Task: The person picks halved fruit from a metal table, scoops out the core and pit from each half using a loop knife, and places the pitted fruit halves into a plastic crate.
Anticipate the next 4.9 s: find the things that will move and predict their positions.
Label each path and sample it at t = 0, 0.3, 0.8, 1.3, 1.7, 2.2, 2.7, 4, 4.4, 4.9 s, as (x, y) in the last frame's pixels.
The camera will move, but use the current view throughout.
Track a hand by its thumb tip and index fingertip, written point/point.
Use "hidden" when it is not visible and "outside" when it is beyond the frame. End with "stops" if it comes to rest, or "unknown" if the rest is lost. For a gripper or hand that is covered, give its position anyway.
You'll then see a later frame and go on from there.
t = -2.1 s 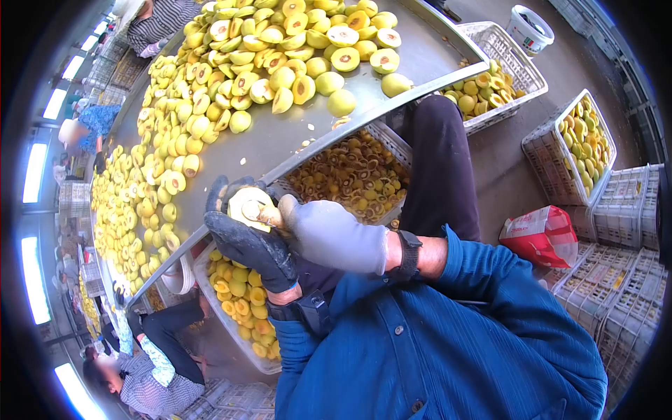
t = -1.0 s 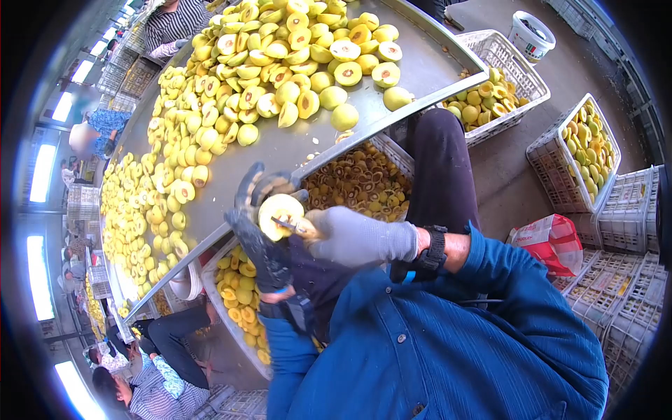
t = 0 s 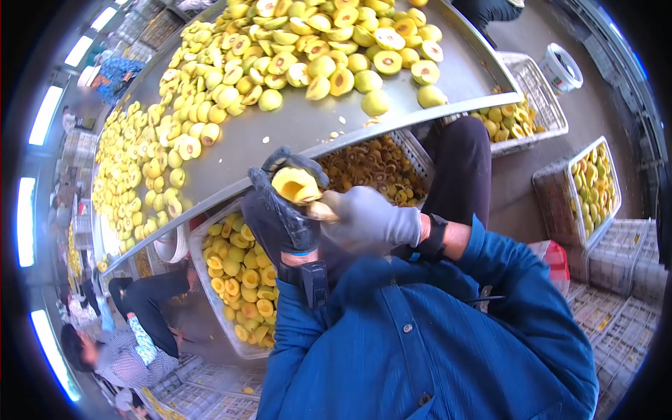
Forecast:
loop knife with wooden handle: (319, 210) (346, 206) (378, 202) (373, 210) (374, 210) (360, 198) (283, 186) (323, 220) (324, 195) (384, 179)
yellow peach half: (295, 186) (263, 192) (228, 280) hidden hidden hidden hidden hidden hidden hidden
yellow peach half: (210, 133) (210, 133) (210, 133) (210, 133) (210, 133) (238, 132) (268, 186) (307, 196) (305, 169) (239, 243)
left hand: (259, 177)/(288, 157) (226, 199)/(248, 167) (220, 282)/(218, 276) (225, 269)/(213, 267) (216, 131)/(197, 114) (219, 120)/(231, 117) (217, 184)/(256, 160) (266, 181)/(309, 166) (262, 161)/(293, 135) (209, 260)/(219, 234)
right hand: (323, 221)/(326, 212) (390, 194)/(391, 194) (375, 210)/(385, 206) (370, 220)/(381, 213) (368, 211)/(380, 213) (357, 200)/(368, 202) (287, 197)/(308, 194) (324, 238)/(327, 232) (332, 224)/(333, 232) (381, 192)/(390, 184)

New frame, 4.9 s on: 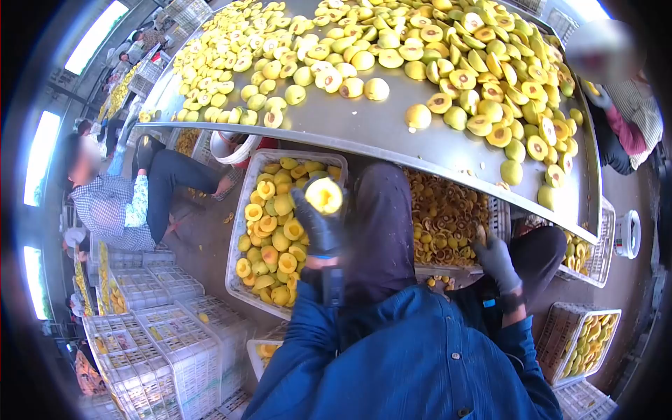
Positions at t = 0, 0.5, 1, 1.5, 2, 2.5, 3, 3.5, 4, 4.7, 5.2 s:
loop knife with wooden handle: (481, 234) (468, 244) (461, 245) (469, 247) (493, 197) (503, 210) (483, 206) (457, 209) (482, 224) (473, 244) (470, 238)
yellow peach half: (376, 89) (376, 89) (376, 89) (390, 93) (440, 171) (479, 213) (453, 210) (428, 212) (431, 211) (436, 249) (428, 242)
left hand: (292, 193)/(317, 177) (275, 174)/(269, 161) (263, 145)/(264, 141) (397, 100)/(393, 80) (426, 145)/(440, 136) (483, 215)/(483, 185) (454, 202)/(458, 178) (424, 195)/(433, 190) (436, 197)/(444, 191) (436, 225)/(448, 226) (425, 222)/(437, 224)
right hand: (473, 243)/(481, 241) (463, 246)/(468, 248) (457, 244)/(462, 253) (467, 246)/(472, 254) (478, 203)/(489, 188) (491, 214)/(478, 211) (466, 215)/(458, 221) (445, 209)/(439, 210) (473, 229)/(471, 231) (465, 246)/(460, 245) (461, 244)/(457, 243)

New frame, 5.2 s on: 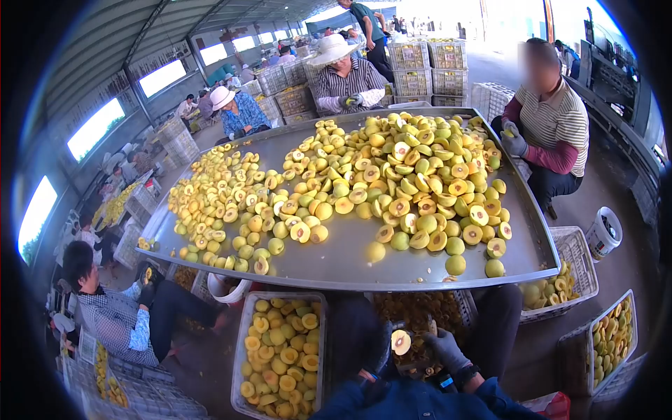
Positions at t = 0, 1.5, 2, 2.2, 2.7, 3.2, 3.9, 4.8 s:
loop knife with wooden handle: (433, 328) (434, 337) (435, 345) (434, 346) (429, 345) (433, 329) (436, 318) (409, 332)
yellow peach half: (400, 342) (414, 349) (416, 349) (414, 349) (411, 349) (402, 340) (415, 331) (407, 322)
left hand: (391, 327)/(402, 326) (412, 334)/(416, 328) (413, 341)/(415, 331) (410, 333)/(416, 331) (405, 332)/(415, 333) (396, 329)/(411, 331) (413, 324)/(413, 314) (390, 315)/(399, 300)
right hand: (425, 334)/(424, 336) (427, 345)/(425, 348) (428, 353)/(426, 353) (429, 353)/(426, 353) (423, 351)/(421, 349) (422, 336)/(424, 333) (428, 325)/(429, 322) (408, 342)/(418, 343)

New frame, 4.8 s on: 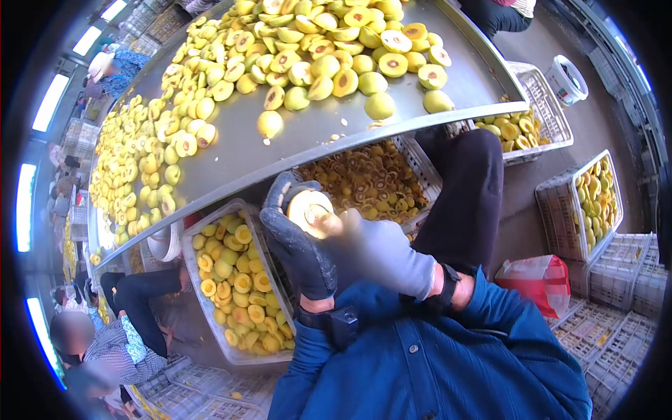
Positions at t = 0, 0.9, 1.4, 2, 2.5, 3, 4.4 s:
loop knife with wooden handle: (329, 223) (331, 227) (331, 231) (333, 223) (330, 217) (332, 231) (339, 232)
yellow peach half: (310, 213) (316, 215) (312, 218) (317, 214) (306, 201) (309, 224) (324, 224)
left hand: (268, 216)/(292, 181) (270, 215)/(290, 181) (268, 207)/(292, 181) (280, 200)/(293, 175) (259, 198)/(285, 166) (286, 209)/(300, 186) (285, 197)/(320, 184)
right hand: (332, 238)/(349, 234) (332, 246)/(347, 231) (341, 256)/(347, 237) (353, 243)/(350, 223) (336, 237)/(341, 228) (332, 248)/(347, 239) (353, 253)/(356, 235)

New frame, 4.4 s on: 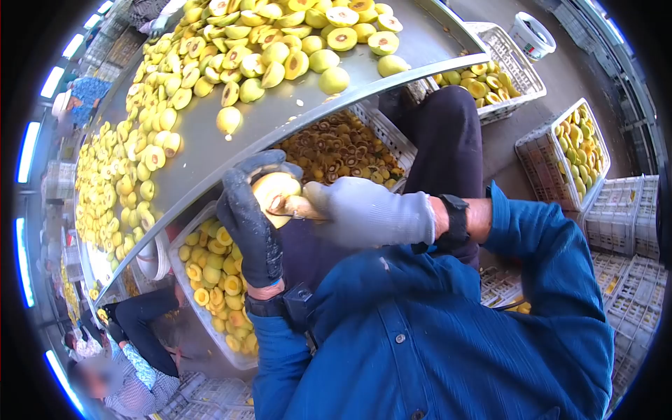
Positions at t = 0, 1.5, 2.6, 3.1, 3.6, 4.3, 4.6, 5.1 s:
loop knife with wooden handle: (300, 207) (308, 201) (346, 171) (345, 192) (354, 193) (291, 160) (288, 176) (294, 195)
yellow peach half: (276, 197) (286, 182) (202, 252) hidden hidden hidden hidden hidden
yellow peach half: (229, 120) (229, 120) (229, 120) (229, 120) (225, 116) (259, 154) (262, 170) (268, 179)
left hand: (229, 175)/(268, 159) (248, 179)/(276, 156) (194, 254)/(194, 247) (160, 213)/(150, 209) (218, 111)/(223, 105) (223, 162)/(246, 134) (220, 180)/(248, 145) (224, 183)/(251, 155)
right hand: (319, 227)/(319, 207) (314, 216)/(320, 206) (345, 182)/(352, 180) (337, 198)/(350, 197) (351, 203)/(358, 197) (293, 180)/(309, 169) (297, 194)/(311, 185) (299, 221)/(295, 203)

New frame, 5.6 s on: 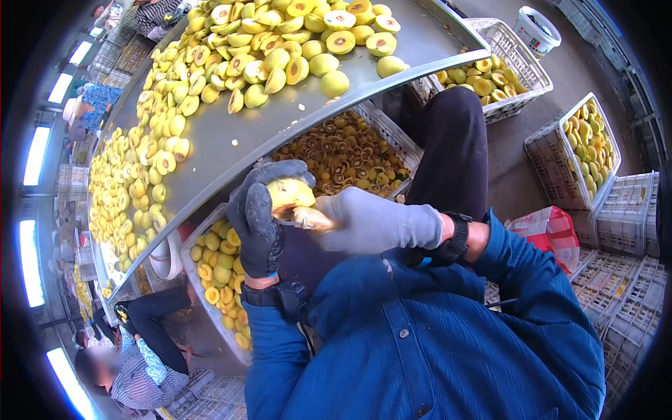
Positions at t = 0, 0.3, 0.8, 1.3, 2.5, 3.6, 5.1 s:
loop knife with wooden handle: (312, 218) (311, 210) (292, 188) (363, 160) (292, 174) (287, 197) (357, 164)
yellow peach half: (289, 196) (284, 191) (267, 169) (238, 195) hidden hidden hidden
yellow peach half: (165, 162) (165, 162) (165, 162) (165, 162) (179, 163) (259, 180) (245, 196)
left hand: (252, 183)/(287, 164) (261, 185)/(281, 162) (230, 155)/(268, 144) (209, 204)/(231, 178) (178, 164)/(177, 163) (216, 188)/(245, 159) (249, 208)/(228, 204)
right hand: (315, 239)/(320, 235) (320, 232)/(319, 231) (306, 212)/(300, 205) (363, 172)/(366, 161) (290, 188)/(294, 174) (294, 220)/(303, 201) (363, 171)/(369, 163)

